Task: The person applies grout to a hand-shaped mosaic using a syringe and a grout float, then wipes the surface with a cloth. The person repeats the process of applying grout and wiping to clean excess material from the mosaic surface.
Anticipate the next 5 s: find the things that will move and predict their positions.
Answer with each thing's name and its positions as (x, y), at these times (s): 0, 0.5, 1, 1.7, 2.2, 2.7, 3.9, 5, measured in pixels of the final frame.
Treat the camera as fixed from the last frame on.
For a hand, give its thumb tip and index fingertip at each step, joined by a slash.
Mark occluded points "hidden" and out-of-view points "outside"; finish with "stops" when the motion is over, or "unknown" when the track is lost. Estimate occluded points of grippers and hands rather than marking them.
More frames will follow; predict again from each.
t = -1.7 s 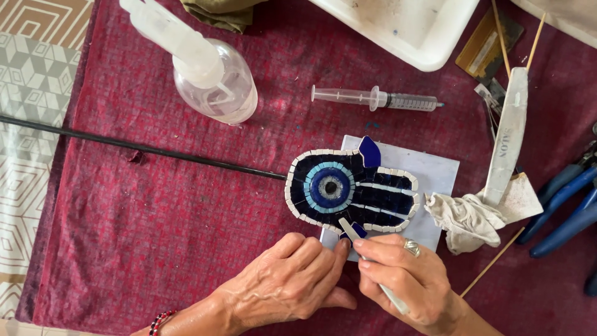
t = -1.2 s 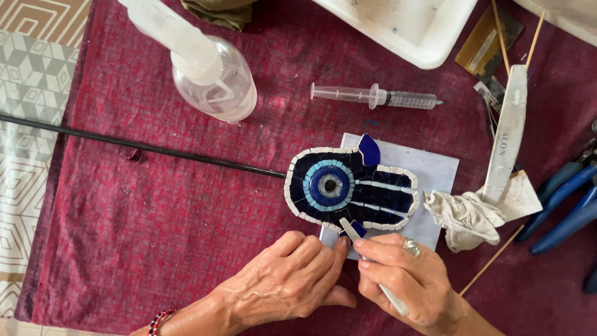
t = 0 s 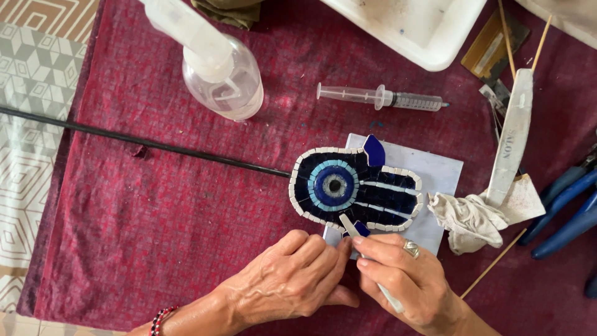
small metal scraper with off-white handle: (370, 262) (374, 264) (375, 265) (377, 260) (379, 262) (380, 264) (378, 171) (376, 174)
right hand: (358, 259)/(363, 261) (362, 262)/(367, 262) (363, 264)/(368, 264) (365, 256)/(369, 258) (366, 258)/(371, 261) (366, 262)/(372, 263) (367, 179)/(387, 135) (366, 184)/(382, 142)

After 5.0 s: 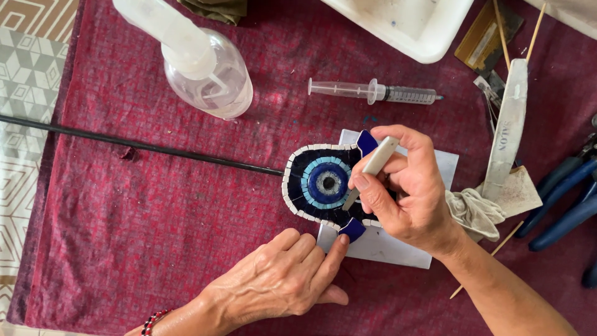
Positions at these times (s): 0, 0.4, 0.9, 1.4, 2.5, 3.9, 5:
small metal scraper with off-white handle: (370, 170) (373, 168) (374, 169) (372, 170) (369, 170) (359, 177) (364, 173)
right hand: (360, 180)/(376, 137) (363, 177)/(382, 136) (364, 178)/(380, 140) (362, 180)/(380, 140) (361, 181)/(373, 134) (352, 188)/(358, 141) (357, 186)/(367, 138)

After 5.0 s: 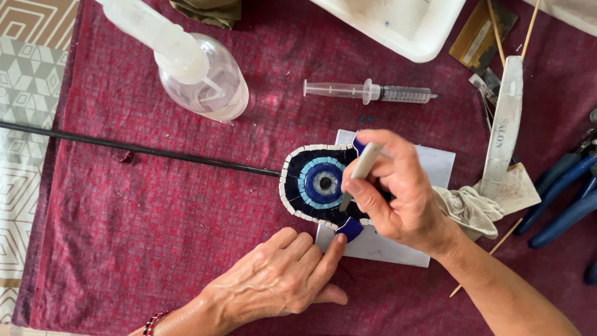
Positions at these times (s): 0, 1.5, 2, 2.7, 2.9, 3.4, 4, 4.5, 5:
right hand: (353, 186)/(361, 138) (350, 190)/(362, 146) (345, 193)/(356, 149) (354, 186)/(368, 146) (351, 191)/(359, 149) (348, 194)/(357, 149) (350, 189)/(359, 149) (356, 183)/(367, 140) (350, 187)/(358, 145)

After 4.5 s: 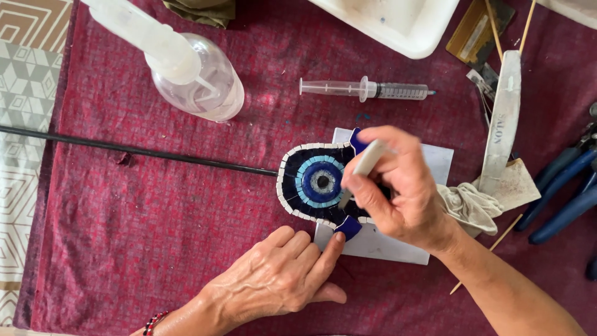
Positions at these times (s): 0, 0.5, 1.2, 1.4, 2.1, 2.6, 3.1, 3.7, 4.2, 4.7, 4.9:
small metal scraper with off-white handle: (361, 170) (355, 175) (352, 181) (350, 184) (358, 174) (354, 182) (354, 182) (353, 186) (351, 186) (356, 178) (361, 172)
right hand: (353, 182)/(364, 138) (348, 186)/(355, 144) (343, 191)/(349, 152) (342, 196)/(347, 154) (350, 183)/(364, 145) (345, 191)/(353, 154) (346, 191)/(355, 154) (345, 195)/(350, 158) (344, 196)/(347, 158) (348, 186)/(357, 151) (353, 181)/(366, 145)

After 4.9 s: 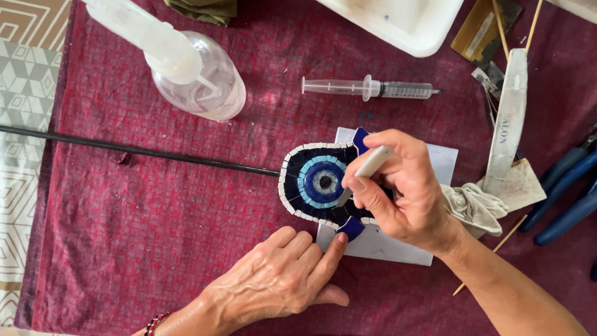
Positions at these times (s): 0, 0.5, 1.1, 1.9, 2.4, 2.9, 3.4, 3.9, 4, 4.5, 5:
small metal scraper with off-white handle: (364, 173) (412, 149) (415, 148) (423, 148) stops
crumpled white cloth: (473, 208) (473, 208) (473, 208) (462, 218) (451, 229) (438, 236) (422, 225) (411, 219) (411, 217) stops
left hand: (356, 295)/(343, 236) (355, 296)/(343, 237) (352, 296)/(344, 240) (351, 292)/(344, 244) (364, 279)/(358, 267) (355, 271)/(348, 268) (327, 263)/(333, 243) (322, 261)/(331, 240) (325, 258)/(332, 240) stops
right hand: (356, 182)/(369, 146) (399, 167)/(435, 102) (422, 155)/(419, 133) (479, 202)/(466, 184) (379, 277)/(384, 264) (402, 333)/(414, 307) (352, 240)/(357, 233) (342, 233)/(352, 236) (337, 229)/(348, 230) (336, 222)/(337, 218) (339, 227)/(350, 227)

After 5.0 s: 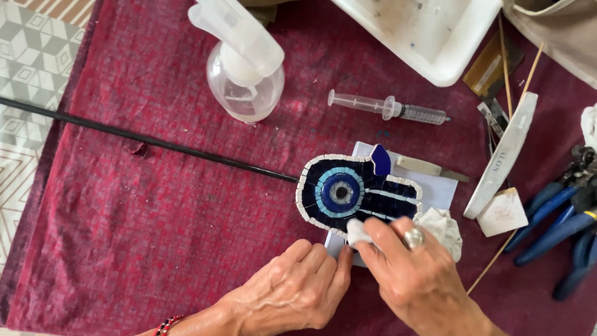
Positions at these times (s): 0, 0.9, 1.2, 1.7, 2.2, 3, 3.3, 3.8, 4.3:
crumpled white cloth: (432, 231) (435, 231) (434, 231) (438, 232) (453, 227) (442, 239) (440, 238) stops
right hand: (357, 236)/(366, 237) (357, 235)/(368, 240) (358, 236)/(363, 235) (362, 229)/(367, 240) (458, 226)/(437, 228) (358, 246)/(370, 244) (359, 244)/(370, 243) (351, 240)/(352, 232) (350, 238)/(362, 241)

